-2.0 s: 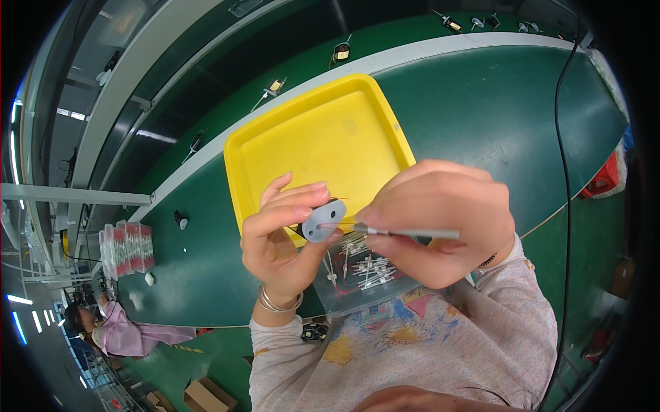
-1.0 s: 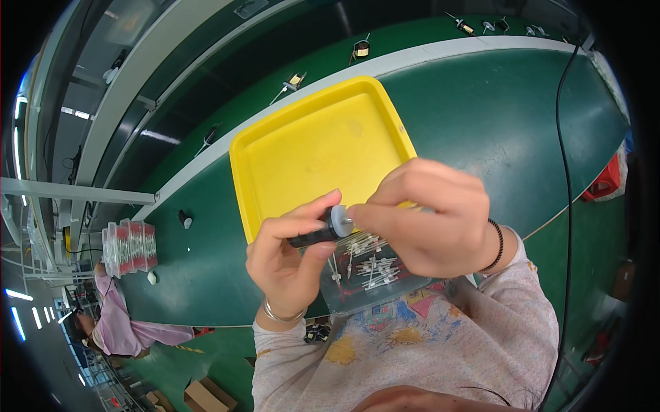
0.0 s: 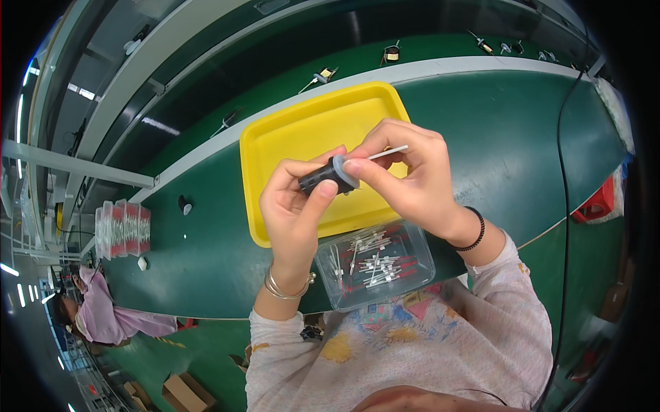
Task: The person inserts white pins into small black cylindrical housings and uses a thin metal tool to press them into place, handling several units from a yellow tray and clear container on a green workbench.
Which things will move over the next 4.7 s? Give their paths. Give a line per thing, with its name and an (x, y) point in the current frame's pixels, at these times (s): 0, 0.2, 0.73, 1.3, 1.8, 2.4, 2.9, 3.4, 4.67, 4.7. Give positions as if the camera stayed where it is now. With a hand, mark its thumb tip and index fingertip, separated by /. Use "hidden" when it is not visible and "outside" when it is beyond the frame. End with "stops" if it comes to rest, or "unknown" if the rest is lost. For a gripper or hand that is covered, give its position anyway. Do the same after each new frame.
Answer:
black cylindrical housing with grey cap: (329, 177) (338, 155) (243, 113) stops
white pin with red wires: (379, 154) (383, 132) (229, 126) stops
black cylindrical housing with grey cap: (185, 205) (185, 205) (185, 205) (188, 204) (270, 196) (350, 218) (341, 205) (349, 206) (337, 204) (337, 204)
white pin with red wires: hidden hidden hidden hidden (366, 175) (389, 171) (431, 194) (424, 207) (372, 223) (372, 225)
left hand: (333, 183)/(324, 167) (331, 151)/(330, 142) (206, 166)/(205, 146) (199, 207)/(188, 206) (292, 220)/(272, 172) (374, 256)/(367, 207) (375, 227)/(337, 187) (380, 226)/(344, 191) (365, 216)/(324, 191) (365, 216)/(324, 191)
right hand: (350, 167)/(352, 161) (353, 150)/(354, 122) (396, 278)/(386, 276) (388, 271)/(380, 268) (372, 171)/(370, 160) (379, 189)/(372, 175) (415, 215)/(430, 176) (405, 220)/(416, 192) (399, 239)/(397, 229) (398, 241)/(395, 231)

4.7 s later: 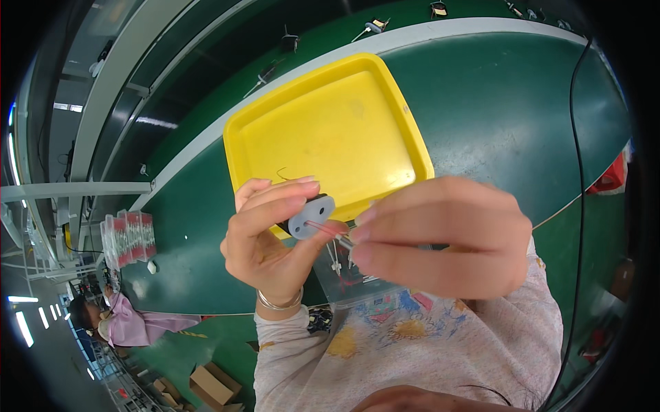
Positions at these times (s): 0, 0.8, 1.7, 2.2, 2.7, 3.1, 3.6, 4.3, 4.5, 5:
black cylindrical housing with grey cap: (308, 216) (305, 217) (299, 225) (299, 222) (296, 228) stops
white pin with red wires: (346, 242) (342, 241) (337, 252) (341, 243) (340, 253) (339, 253) (338, 260) stops
left hand: (348, 219)/(294, 199) (345, 221)/(291, 198) (339, 224)/(281, 206) (346, 228)/(283, 206) (337, 225)/(277, 210) stops
right hand: (381, 256)/(372, 252) (387, 276)/(368, 248) (379, 275)/(368, 259) (388, 270)/(369, 246) (375, 265)/(368, 260) (382, 262)/(368, 261) (383, 266)/(368, 266) (379, 286)/(368, 270) stops

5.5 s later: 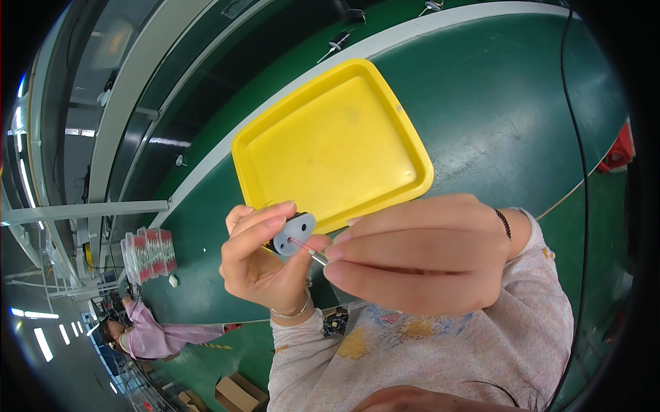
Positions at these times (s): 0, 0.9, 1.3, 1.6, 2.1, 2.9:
black cylindrical housing with grey cap: (292, 234) (296, 239) (311, 239) (307, 228) (323, 251) (303, 197)
white pin with red wires: (320, 259) (320, 258) (373, 264) (329, 219) (335, 200) (345, 170)
left hand: (335, 230)/(271, 218) (328, 236)/(275, 223) (347, 239)/(301, 216) (345, 248)/(299, 229) (336, 248)/(315, 245) (304, 200)/(297, 188)
right hand: (365, 265)/(346, 263) (367, 269)/(347, 264) (354, 248)/(340, 244) (370, 222)/(351, 218) (369, 237)/(348, 237) (335, 180)/(326, 173)

